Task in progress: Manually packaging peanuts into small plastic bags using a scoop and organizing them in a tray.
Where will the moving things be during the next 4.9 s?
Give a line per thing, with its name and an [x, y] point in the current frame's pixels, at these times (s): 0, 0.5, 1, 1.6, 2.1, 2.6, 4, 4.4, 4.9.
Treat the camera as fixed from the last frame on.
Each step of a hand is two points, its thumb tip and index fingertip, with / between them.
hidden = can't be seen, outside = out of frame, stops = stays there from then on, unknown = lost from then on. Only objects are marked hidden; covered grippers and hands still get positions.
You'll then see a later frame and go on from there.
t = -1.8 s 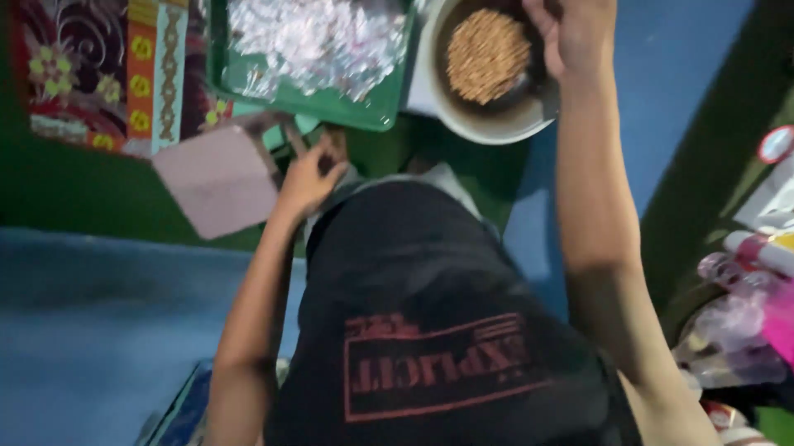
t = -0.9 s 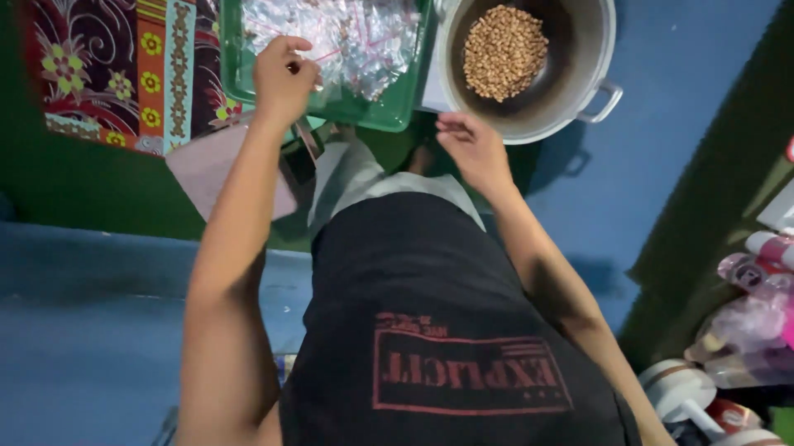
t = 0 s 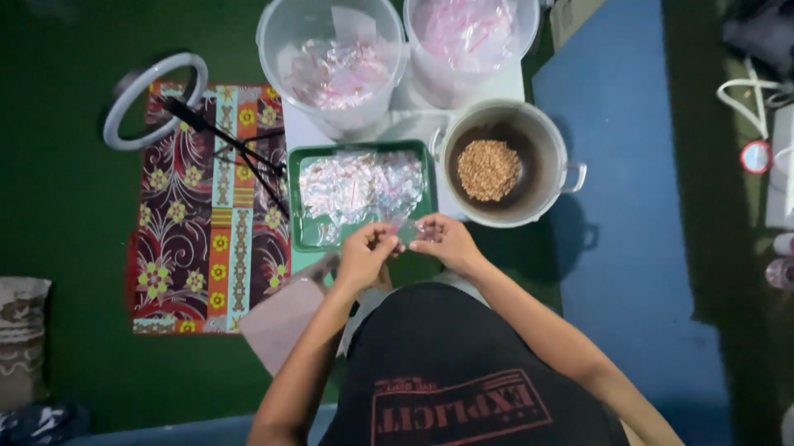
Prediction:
small clear zip bag: [407, 232] [417, 232] [400, 235] [391, 238] [405, 238] [420, 218] hidden hidden hidden
left hand: [401, 239]/[397, 230] [397, 233]/[396, 233] [398, 239]/[401, 238] [390, 235]/[386, 246] [388, 229]/[390, 235] [400, 211]/[399, 211] [322, 229]/[322, 229] [324, 190]/[318, 175] [345, 196]/[334, 198]
right hand: [410, 247]/[416, 221] [442, 219]/[439, 220] [404, 236]/[408, 227] [396, 238]/[399, 238] [421, 228]/[415, 222] [442, 219]/[440, 212] unknown

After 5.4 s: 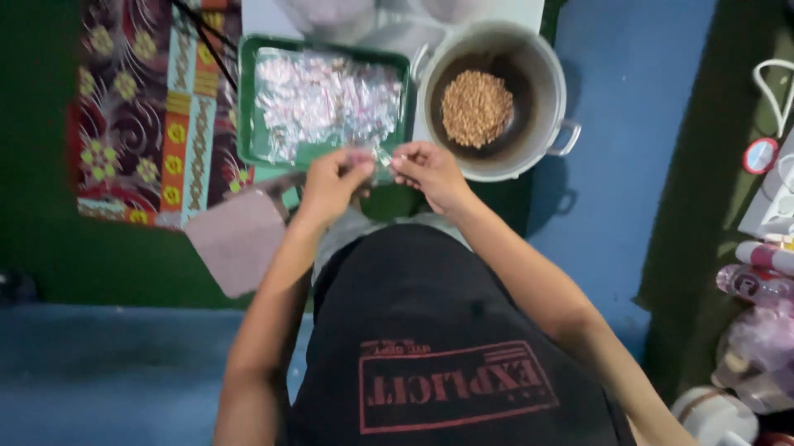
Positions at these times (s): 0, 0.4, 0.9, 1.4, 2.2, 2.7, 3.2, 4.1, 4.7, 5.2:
small clear zip bag: [380, 162] [384, 187] [384, 196] [391, 199] [495, 103] [481, 74] hidden hidden hidden hidden
small clear zip bag: hidden hidden hidden hidden hidden hidden hidden [284, 138] [350, 161] [374, 143]
left hand: [370, 165]/[369, 160] [370, 194]/[366, 186] [384, 208]/[382, 206] [384, 199]/[380, 197] [366, 178]/[363, 173] [350, 209]/[348, 204] [308, 210]/[306, 205] [280, 137]/[279, 130] [341, 149]/[338, 147] [368, 160]/[374, 155]
right hand: [394, 163]/[394, 154] [392, 189]/[405, 171] [387, 205]/[389, 199] [401, 200]/[401, 195] [521, 107]/[518, 104] [502, 58]/[503, 52] [514, 6]/[501, 11] [422, 188]/[420, 180] [360, 159]/[366, 154] [396, 154]/[394, 152]

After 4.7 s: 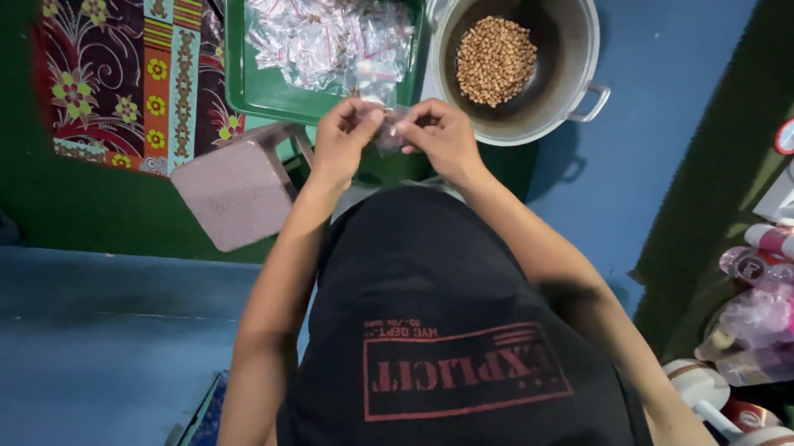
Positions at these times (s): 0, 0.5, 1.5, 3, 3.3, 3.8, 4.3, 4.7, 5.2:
small clear zip bag: [388, 128] [417, 109] [423, 154] [408, 163] [426, 153] [516, 65] [548, 54] [564, 24] hidden
left hand: [380, 113]/[376, 110] [410, 128]/[416, 123] [416, 163]/[415, 158] [399, 166]/[404, 159] [409, 153]/[412, 145] [408, 142]/[409, 132] [397, 148]/[399, 138] [390, 148]/[390, 141] [397, 143]/[395, 135]
right hand: [401, 126]/[407, 120] [442, 124]/[438, 120] [440, 157]/[452, 145] [432, 159]/[434, 163] [446, 147]/[438, 142] [544, 74]/[548, 63] [568, 48]/[572, 38] [594, 21]/[595, 9] unknown

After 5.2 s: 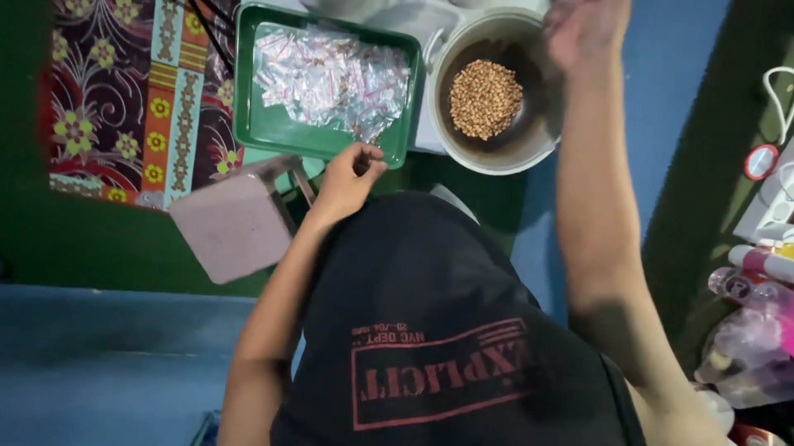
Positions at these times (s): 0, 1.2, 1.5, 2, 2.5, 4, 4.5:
left hand: [381, 167]/[380, 159] [434, 167]/[439, 159] [431, 171]/[428, 165] [432, 178]/[431, 175] [420, 160]/[423, 158] [345, 158]/[344, 156] [332, 158]/[327, 157]

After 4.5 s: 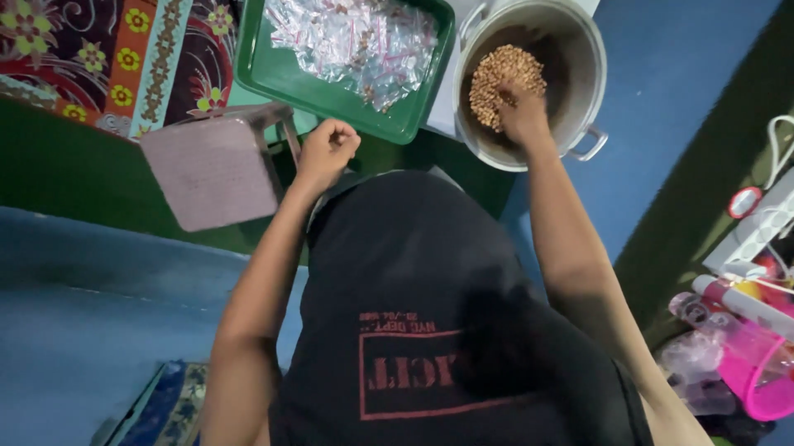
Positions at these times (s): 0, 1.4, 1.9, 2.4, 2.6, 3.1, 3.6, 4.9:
small clear zip bag: hidden hidden [357, 54] [426, 150] [421, 162] [405, 205] [447, 210] [613, 110]
left hand: [357, 140]/[352, 138] [366, 65]/[361, 53] [352, 38]/[350, 34] [400, 175]/[403, 170] [404, 183]/[404, 179] [396, 214]/[388, 212] [439, 223]/[433, 217] [410, 192]/[404, 192]
right hand: [503, 106]/[499, 87] [455, 162]/[453, 151] [454, 169]/[450, 160] [413, 192]/[416, 177] [408, 185]/[418, 174] [407, 221]/[409, 218] [453, 223]/[456, 222] [633, 104]/[640, 94]

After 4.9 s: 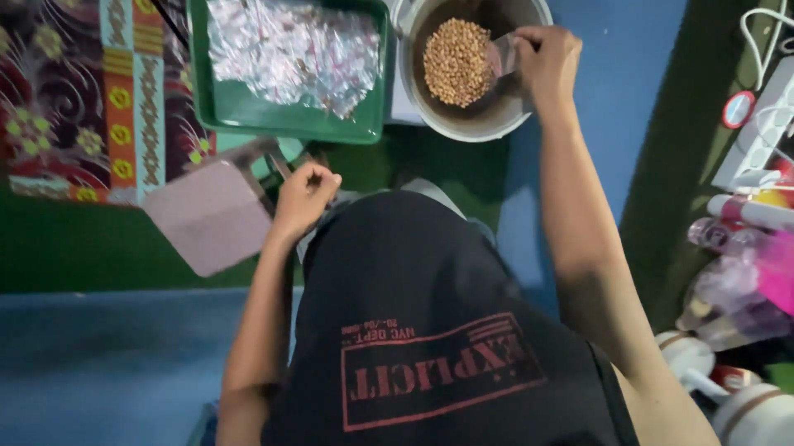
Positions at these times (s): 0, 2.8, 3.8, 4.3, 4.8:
small clear zip bag: hidden [300, 95] [396, 152] [435, 150] [513, 62]
left hand: [334, 183]/[331, 185] [292, 88]/[294, 99] [392, 152]/[385, 153] [415, 154]/[416, 152] [399, 152]/[393, 149]
right hand: [518, 42]/[520, 31] [689, 231]/[666, 198] [408, 153]/[412, 146] [462, 141]/[457, 147] [537, 65]/[537, 55]

